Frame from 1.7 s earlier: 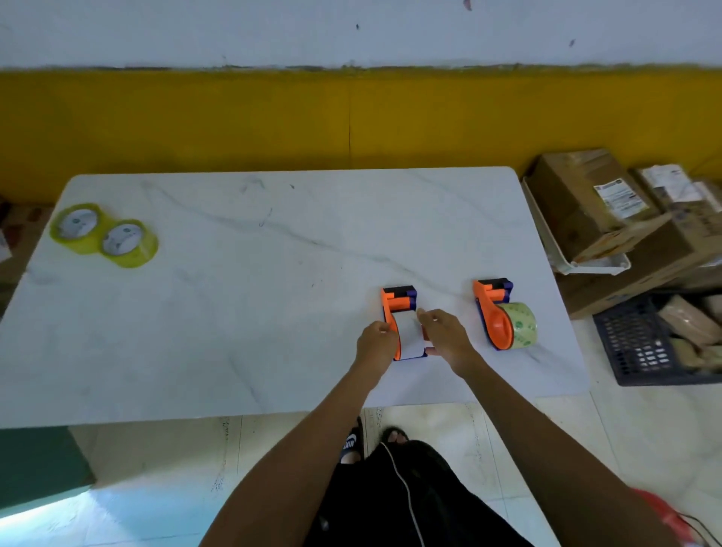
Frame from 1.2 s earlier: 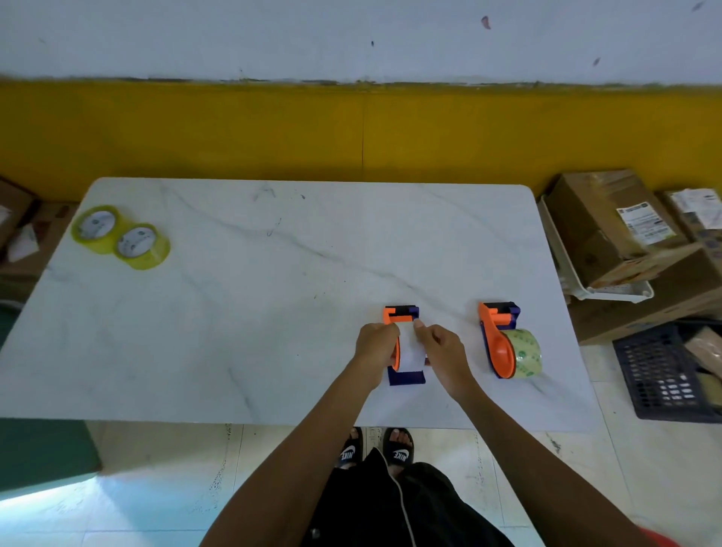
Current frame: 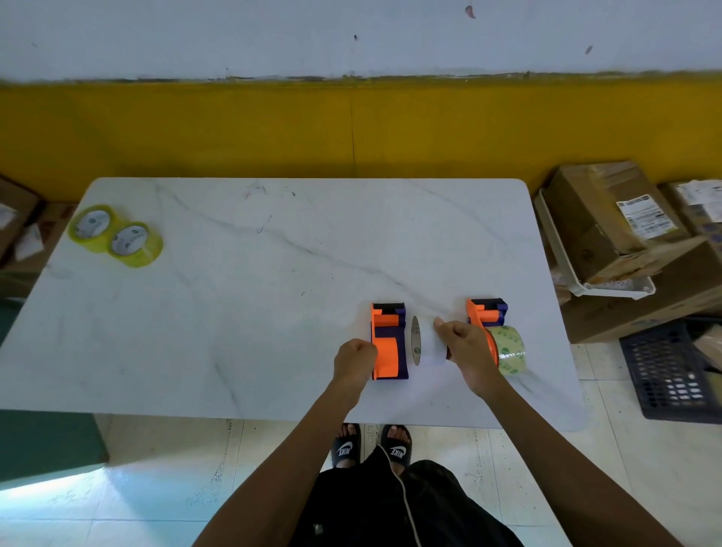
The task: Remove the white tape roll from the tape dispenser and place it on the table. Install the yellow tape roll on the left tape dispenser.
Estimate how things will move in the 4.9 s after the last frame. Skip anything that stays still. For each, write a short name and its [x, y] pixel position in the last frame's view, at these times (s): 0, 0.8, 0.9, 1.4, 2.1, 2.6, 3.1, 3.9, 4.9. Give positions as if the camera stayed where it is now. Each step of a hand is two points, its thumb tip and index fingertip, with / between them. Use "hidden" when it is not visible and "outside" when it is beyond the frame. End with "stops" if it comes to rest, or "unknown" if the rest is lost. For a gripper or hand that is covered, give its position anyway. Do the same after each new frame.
white tape roll: [426, 341] [310, 258] [276, 268] [49, 312] [130, 218] [167, 200] [178, 191] [207, 211] [207, 211]
yellow tape roll: [135, 244] [135, 244] [135, 244] [135, 244] [135, 244] [135, 244] [135, 244] [135, 244] [148, 189]
left hand: [369, 355]/[378, 355] [292, 247]/[297, 269] [253, 257]/[261, 279] outside/[30, 313] [96, 197]/[118, 216] [157, 191]/[160, 200] [187, 194]/[171, 203] [145, 203]/[160, 205] [127, 179]/[123, 190]
right hand: [437, 320]/[451, 346] [306, 228]/[315, 259] [266, 239]/[279, 267] [26, 289]/[56, 311] [120, 190]/[140, 217] [165, 179]/[165, 197] [196, 191]/[193, 208] [219, 208]/[221, 219] [145, 179]/[143, 188]

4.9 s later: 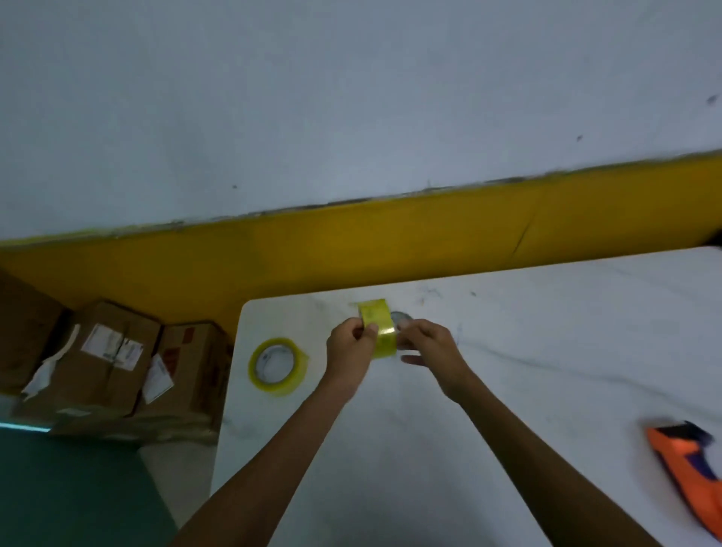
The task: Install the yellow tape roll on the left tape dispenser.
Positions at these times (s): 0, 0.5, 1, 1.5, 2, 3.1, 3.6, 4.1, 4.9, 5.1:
yellow tape roll: [378, 327] [542, 344] outside outside outside outside outside outside stops
orange and blue tape dispenser: [690, 471] [690, 471] [690, 471] [690, 471] [690, 471] [721, 484] [714, 476] [714, 482] stops
left hand: [373, 325]/[375, 339] [547, 333]/[542, 349] outside outside outside outside outside outside outside outside
right hand: [403, 325]/[395, 333] [557, 343]/[541, 362] outside outside outside outside outside outside/[721, 475] [717, 432]/[720, 447] [721, 444]/outside

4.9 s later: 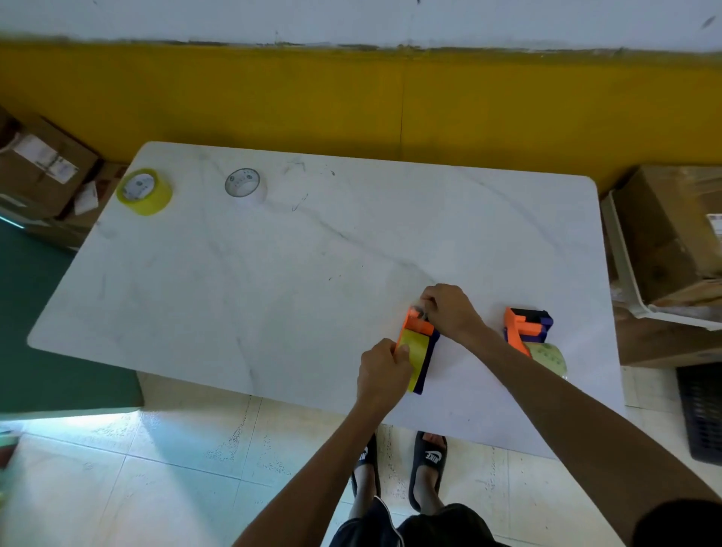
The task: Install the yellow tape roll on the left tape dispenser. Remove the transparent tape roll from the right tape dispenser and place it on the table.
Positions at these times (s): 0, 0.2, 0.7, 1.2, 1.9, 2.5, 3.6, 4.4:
yellow tape roll: [412, 356] [413, 356] [413, 355] [412, 359] [401, 363] [424, 281] [423, 346] [418, 357]
orange and blue tape dispenser: [417, 347] [419, 347] [417, 345] [419, 348] [413, 347] [446, 248] [426, 334] [424, 342]
left hand: [400, 345]/[399, 364] [400, 347]/[400, 363] [402, 343]/[400, 361] [409, 346]/[398, 363] [407, 383]/[390, 365] [452, 298]/[416, 289] [438, 352]/[414, 352] [472, 180]/[448, 171]
right hand: [431, 304]/[428, 315] [429, 313]/[435, 324] [443, 309]/[441, 316] [446, 293]/[444, 299] [468, 274]/[462, 279] [452, 247]/[427, 244] [438, 388]/[405, 396] [513, 221]/[499, 230]

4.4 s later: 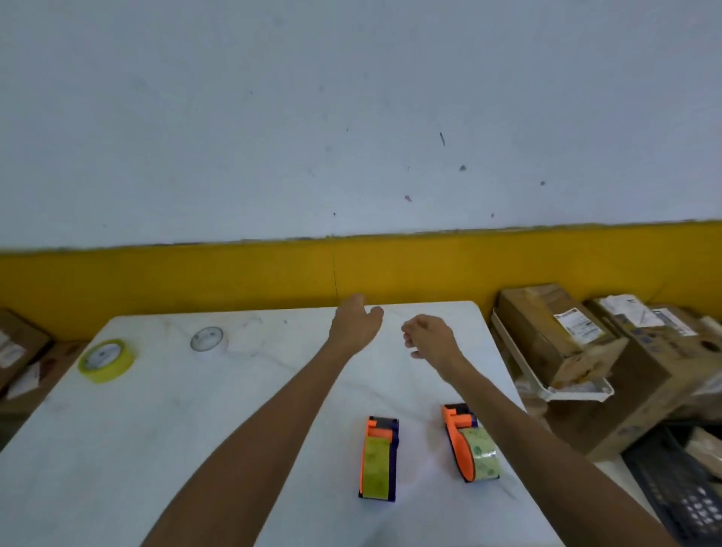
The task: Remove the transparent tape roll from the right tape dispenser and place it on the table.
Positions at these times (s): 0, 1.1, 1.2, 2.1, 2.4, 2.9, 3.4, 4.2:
transparent tape roll with green print: [482, 453] [482, 453] [480, 450] [477, 429] [498, 437] [531, 423] [478, 375] [283, 379]
left hand: [378, 306]/[365, 303] [453, 424]/[454, 436] [461, 443]/[469, 459] [461, 415]/[472, 420] [461, 430]/[463, 432] [460, 453]/[464, 453] [452, 366]/[456, 381] [271, 377]/[277, 375]
right hand: [410, 327]/[403, 334] [499, 428]/[494, 435] [492, 436]/[488, 442] [486, 414]/[489, 422] [510, 423]/[508, 430] [545, 412]/[543, 417] [491, 363]/[490, 370] [293, 362]/[295, 371]

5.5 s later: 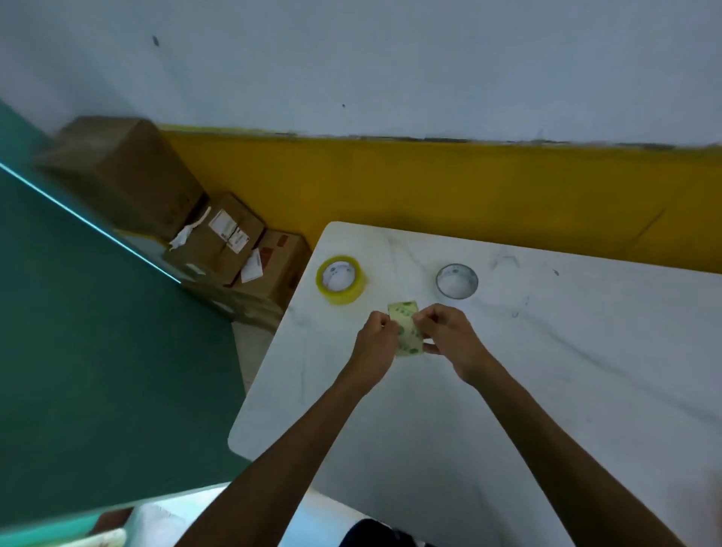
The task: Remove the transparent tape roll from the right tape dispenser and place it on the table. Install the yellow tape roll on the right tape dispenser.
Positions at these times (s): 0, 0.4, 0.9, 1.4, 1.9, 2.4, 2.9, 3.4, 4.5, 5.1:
yellow tape roll: [341, 280] [341, 280] [341, 280] [341, 280] [342, 279] [352, 270] [404, 243] [592, 371] outside outside
transparent tape roll with green print: [405, 327] [392, 307] [396, 290] [406, 301] stops
left hand: [396, 323]/[399, 330] [380, 299]/[380, 305] [393, 287]/[388, 293] [397, 309]/[401, 299] [339, 305]/[344, 297] [337, 266]/[341, 264] [378, 230]/[387, 241] [576, 360]/[585, 377] outside outside
right hand: [416, 314]/[415, 324] [399, 293]/[398, 299] [411, 300]/[404, 300] [430, 311]/[424, 311] [427, 313]/[420, 312] [412, 291]/[407, 293] [403, 233]/[403, 239] [619, 386]/[598, 381] outside outside

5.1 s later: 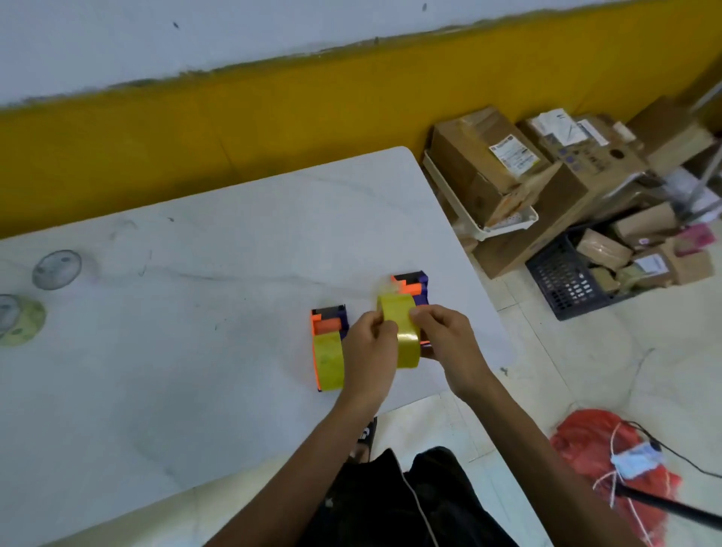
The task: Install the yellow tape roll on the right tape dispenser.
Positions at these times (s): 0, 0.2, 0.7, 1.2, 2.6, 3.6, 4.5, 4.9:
yellow tape roll: [398, 329] [421, 324] [484, 295] [477, 300] [439, 312] [436, 301] [416, 322] [420, 324]
orange and blue tape dispenser: [412, 290] [412, 290] [412, 290] [420, 308] [416, 312] [417, 302] [405, 320] [411, 313]
left hand: [388, 324]/[395, 328] [407, 320]/[417, 327] [464, 288]/[472, 291] [427, 328]/[433, 336] [430, 305]/[434, 330] [451, 310]/[419, 320] [433, 337]/[400, 337] [434, 340]/[408, 332]
right hand: [412, 311]/[404, 324] [432, 305]/[424, 315] [481, 283]/[476, 291] [478, 290]/[474, 297] [409, 289]/[413, 294] [412, 283]/[414, 284] [399, 225]/[403, 231] [409, 242]/[415, 244]

